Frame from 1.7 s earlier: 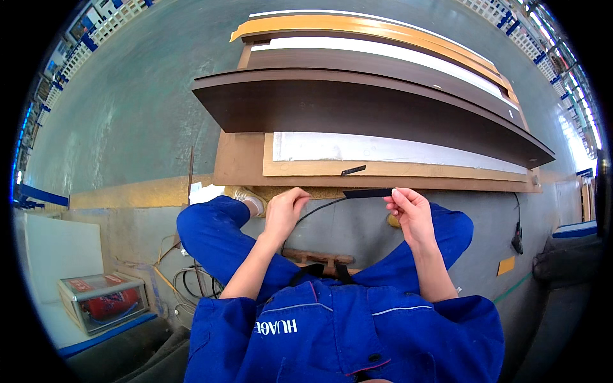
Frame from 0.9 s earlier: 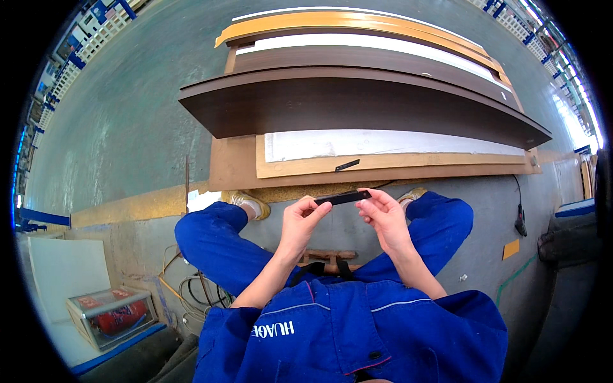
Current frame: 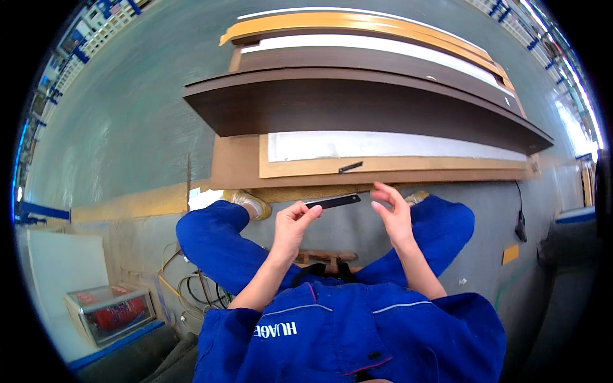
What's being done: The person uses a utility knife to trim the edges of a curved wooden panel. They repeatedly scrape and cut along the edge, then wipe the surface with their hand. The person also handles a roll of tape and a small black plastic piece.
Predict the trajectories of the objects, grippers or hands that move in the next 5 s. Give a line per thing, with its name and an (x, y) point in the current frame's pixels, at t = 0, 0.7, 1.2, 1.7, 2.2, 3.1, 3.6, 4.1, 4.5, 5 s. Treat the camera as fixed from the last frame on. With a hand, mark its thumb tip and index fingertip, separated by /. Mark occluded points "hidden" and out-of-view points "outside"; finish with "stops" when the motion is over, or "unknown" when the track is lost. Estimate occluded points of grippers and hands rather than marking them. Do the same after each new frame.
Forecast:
long black utility knife blade: (333, 202) (339, 157) (323, 43) (323, 52) (315, 54) stops
left hand: (318, 209)/(316, 218) (312, 169)/(317, 172) (209, 96)/(196, 104) (232, 82)/(195, 73) (199, 105)/(204, 83) (231, 94)/(234, 73) (237, 94)/(236, 74) (244, 91)/(242, 74) (232, 94)/(241, 72) (229, 89)/(233, 72)
right hand: (380, 193)/(375, 198) (339, 157)/(333, 160) (318, 43)/(322, 53) (317, 51)/(322, 58) (310, 53)/(317, 60) (306, 53)/(314, 61) (304, 53)/(313, 60) stops

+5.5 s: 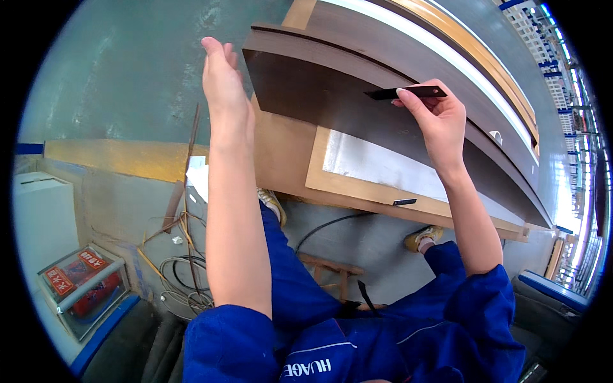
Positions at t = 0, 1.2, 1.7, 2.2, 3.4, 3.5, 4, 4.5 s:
long black utility knife blade: (406, 93) (384, 76) (370, 68) (375, 74) (370, 66) (369, 66) (372, 64) (425, 76)
left hand: (210, 37)/(224, 39) (219, 42)/(245, 34) (219, 43)/(246, 32) (220, 42)/(246, 32) (219, 41)/(248, 32) (219, 41)/(248, 33) (247, 31)/(234, 29) (340, 74)/(342, 62)
right hand: (401, 91)/(402, 93) (377, 76)/(381, 76) (361, 68)/(367, 70) (367, 73)/(372, 75) (361, 67)/(368, 68) (361, 67)/(368, 68) (368, 70)/(372, 68) (427, 79)/(428, 75)

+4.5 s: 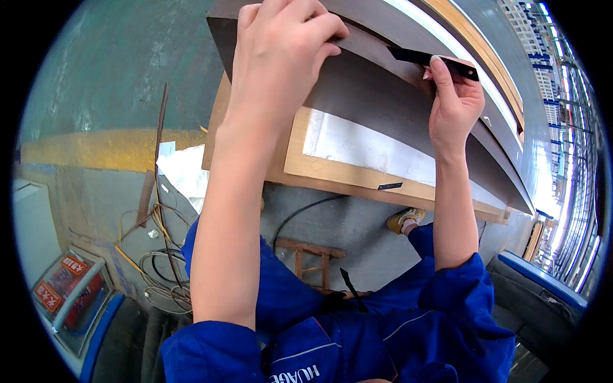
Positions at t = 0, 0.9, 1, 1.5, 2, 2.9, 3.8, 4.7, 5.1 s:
long black utility knife blade: (434, 61) (435, 63) (435, 63) (436, 64) (486, 67) (480, 70) stops
left hand: (333, 49)/(337, 34) (305, 36)/outside (316, 9)/outside (293, 23)/outside (260, 30)/outside (308, 35)/outside (289, 34)/outside (258, 19)/outside (266, 35)/outside
right hand: (436, 64)/(438, 61) (435, 65)/(437, 61) (436, 64)/(437, 61) (436, 65)/(436, 62) (490, 68)/(486, 64) (480, 71)/(480, 68) stops

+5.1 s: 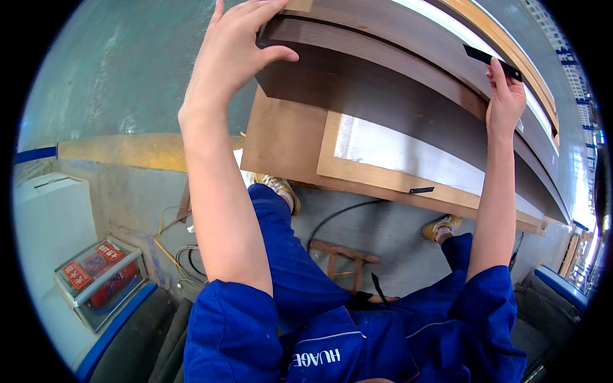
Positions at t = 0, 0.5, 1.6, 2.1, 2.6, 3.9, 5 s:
long black utility knife blade: (493, 62) (491, 61) (488, 58) (495, 199) (433, 211) (453, 206) (494, 130)
left hand: (286, 47)/(290, 0) (355, 56)/(366, 17) (417, 85)/(431, 55) (445, 95)/(456, 74) (456, 117)/(473, 87) (467, 121)/(482, 93) (456, 71)/(428, 66)
right hand: (492, 64)/(493, 60) (493, 62)/(492, 60) (486, 58)/(486, 61) (495, 200)/(498, 199) (430, 212)/(432, 211) (450, 208)/(453, 203) (491, 132)/(492, 129)

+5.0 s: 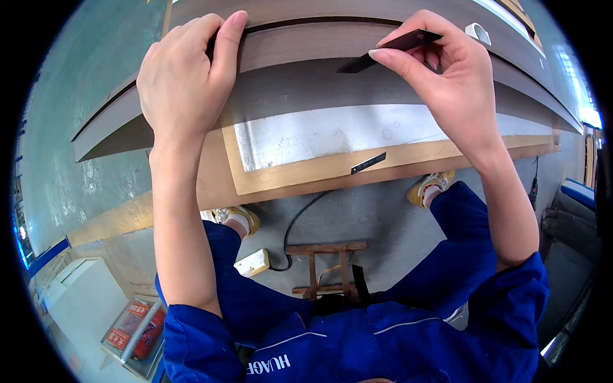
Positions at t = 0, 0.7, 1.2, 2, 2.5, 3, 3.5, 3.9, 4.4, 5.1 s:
long black utility knife blade: (390, 51) (353, 47) (395, 162) hidden hidden hidden (481, 158) (517, 97) (513, 85) (499, 76)
left hand: (245, 18)/(222, 41) (245, 17)/(222, 30) (329, 76)/(330, 5) (402, 64)/(412, 16) (441, 67)/(445, 25) (445, 76)/(449, 31) (442, 58)/(457, 31) (417, 28)/(393, 16) (436, 29)/(416, 27) (453, 29)/(428, 26)
right hand: (384, 58)/(386, 51) (333, 48)/(342, 43) (389, 163)/(400, 161) (385, 207)/(391, 205) (374, 224)/(379, 221) (400, 206)/(402, 201) (473, 163)/(476, 160) (517, 101)/(518, 94) (514, 89)/(515, 84) (500, 84)/(500, 71)

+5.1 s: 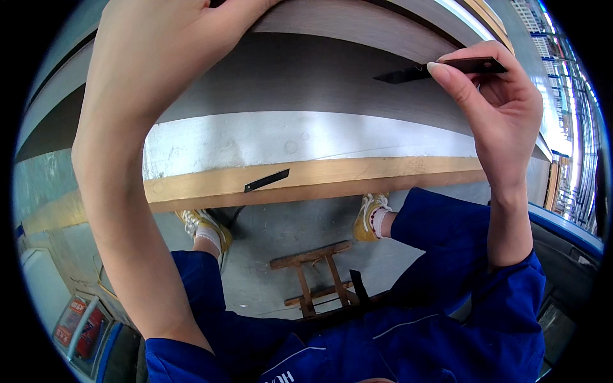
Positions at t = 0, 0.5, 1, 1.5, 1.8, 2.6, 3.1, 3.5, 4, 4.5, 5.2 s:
long black utility knife blade: (440, 69) (419, 55) (350, 28) hidden hidden hidden hidden hidden hidden (494, 110) (491, 109)
left hand: outside outside outside (395, 71)/(419, 37) (395, 78)/(420, 27) (438, 92)/(455, 52) (449, 88)/(466, 54) (441, 85)/(471, 60) (443, 70)/(469, 59) outside/(295, 15) outside/(309, 11)
right hand: (439, 81)/(442, 63) (419, 70)/(424, 50) (348, 59)/(347, 37) (366, 224)/(370, 221) (364, 242)/(368, 244) (360, 252)/(360, 249) (345, 256)/(343, 251) (342, 252)/(340, 247) (390, 213)/(387, 210) (493, 112)/(496, 109) (487, 113)/(490, 109)

